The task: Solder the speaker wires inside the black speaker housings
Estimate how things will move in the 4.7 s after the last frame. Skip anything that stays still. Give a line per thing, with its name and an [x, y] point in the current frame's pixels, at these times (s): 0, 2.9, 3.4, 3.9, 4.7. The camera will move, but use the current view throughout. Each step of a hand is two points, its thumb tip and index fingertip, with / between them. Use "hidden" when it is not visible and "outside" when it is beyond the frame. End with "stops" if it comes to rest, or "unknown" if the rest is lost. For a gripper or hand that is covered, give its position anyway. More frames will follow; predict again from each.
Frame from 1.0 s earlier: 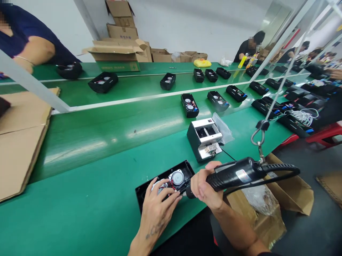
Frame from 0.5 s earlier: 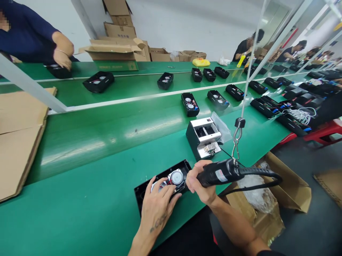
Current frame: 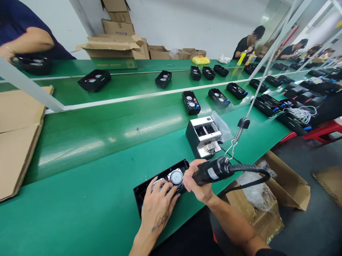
black electric screwdriver: [211, 172] [219, 144] stops
black speaker housing: [162, 186] [158, 116] stops
black speaker housing: hidden outside outside outside [166, 199]
left hand: [175, 190]/[177, 188] [141, 174]/[141, 164] [60, 251]/[60, 230] [107, 217]/[98, 208] [126, 214]/[124, 204]

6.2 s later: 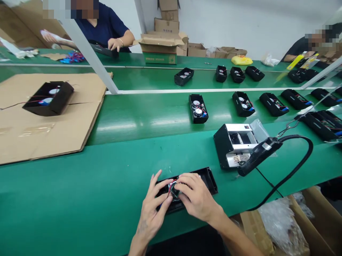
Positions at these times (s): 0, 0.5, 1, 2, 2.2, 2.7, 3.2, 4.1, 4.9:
black speaker housing: [185, 189] [184, 188] [185, 189] [187, 187] [187, 188] [186, 185] [191, 189] [192, 189] [190, 180]
left hand: [168, 196]/[176, 194] [174, 205]/[173, 198] [177, 207]/[176, 204] [179, 193]/[168, 188] [178, 193]/[167, 188] [178, 192]/[170, 189] [177, 199]/[177, 195] [180, 201]/[180, 199] [179, 185]/[170, 183]
right hand: [181, 192]/[173, 190] [194, 197]/[185, 202] [191, 208]/[184, 211] [185, 189]/[178, 182] [184, 191]/[177, 180] [184, 190]/[178, 181] [185, 198]/[178, 188] [181, 205]/[179, 199] [204, 176]/[203, 167]

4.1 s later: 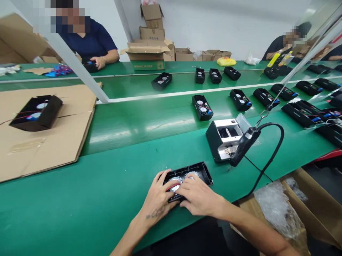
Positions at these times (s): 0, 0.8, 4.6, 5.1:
black electric screwdriver: [244, 146] [244, 146] [198, 195] [289, 146]
black speaker housing: [186, 181] [182, 172] hidden [189, 176]
left hand: [179, 198]/[178, 195] [175, 182]/[167, 181] unknown
right hand: [179, 201]/[177, 195] [197, 171]/[196, 162] [176, 198]/[181, 191] [251, 141]/[259, 137]

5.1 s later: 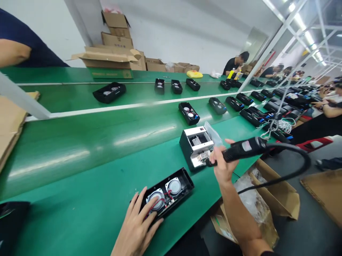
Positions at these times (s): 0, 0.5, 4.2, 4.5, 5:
black electric screwdriver: [239, 151] [216, 148] [212, 154] stops
black speaker housing: [163, 196] [167, 193] [140, 121] stops
black speaker housing: [12, 226] [12, 226] outside [123, 224] [156, 204]
left hand: [159, 213]/[158, 215] [172, 205]/[171, 201] [111, 226]/[110, 219] [140, 222]/[146, 218] [129, 226]/[131, 225]
right hand: [213, 149]/[219, 144] [202, 154]/[207, 149] [145, 247]/[156, 202] [156, 226]/[158, 191] [177, 187]/[169, 175]

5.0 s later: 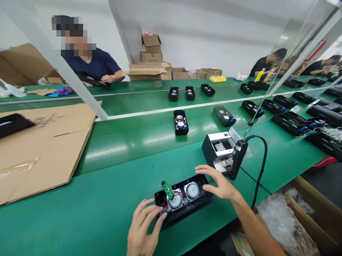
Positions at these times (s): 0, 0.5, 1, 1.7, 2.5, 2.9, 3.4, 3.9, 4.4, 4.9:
black electric screwdriver: [237, 159] [237, 159] [237, 159] [237, 159] [237, 159] [237, 159] [240, 162] [261, 152] [266, 156] [245, 156]
black speaker housing: [182, 198] [182, 198] [183, 198] [185, 198] [183, 186] [186, 187] [184, 197] [187, 191] stops
left hand: [160, 212]/[162, 211] [160, 211]/[171, 211] [172, 217]/[178, 204] [174, 217]/[181, 213] [176, 202]/[173, 187] [176, 207]/[175, 195] [177, 210]/[180, 209] [183, 204]/[184, 202] stops
right hand: [201, 187]/[193, 174] [175, 190]/[172, 182] [192, 209]/[184, 213] [192, 218]/[185, 219] [178, 201]/[177, 194] [181, 200]/[175, 195] [229, 164]/[234, 160] [239, 149]/[245, 149] [240, 153]/[250, 149] [231, 158]/[238, 154]

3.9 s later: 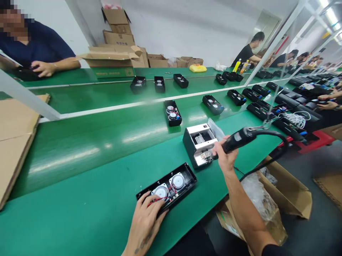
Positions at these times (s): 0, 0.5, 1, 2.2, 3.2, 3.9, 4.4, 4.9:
black electric screwdriver: [235, 142] [239, 146] [222, 148] hidden [208, 187] [220, 151] [212, 175] [240, 142]
black speaker housing: [167, 191] [168, 190] [168, 189] [168, 190] [164, 193] [162, 195] stops
left hand: [163, 205]/[164, 203] [164, 205]/[165, 203] [164, 204]/[165, 203] [162, 207]/[167, 202] [160, 209]/[162, 204] [171, 203]/[172, 198] [170, 202]/[173, 198] [171, 202]/[176, 196]
right hand: [216, 141]/[222, 141] [216, 146]/[225, 140] [209, 151]/[215, 146] unknown

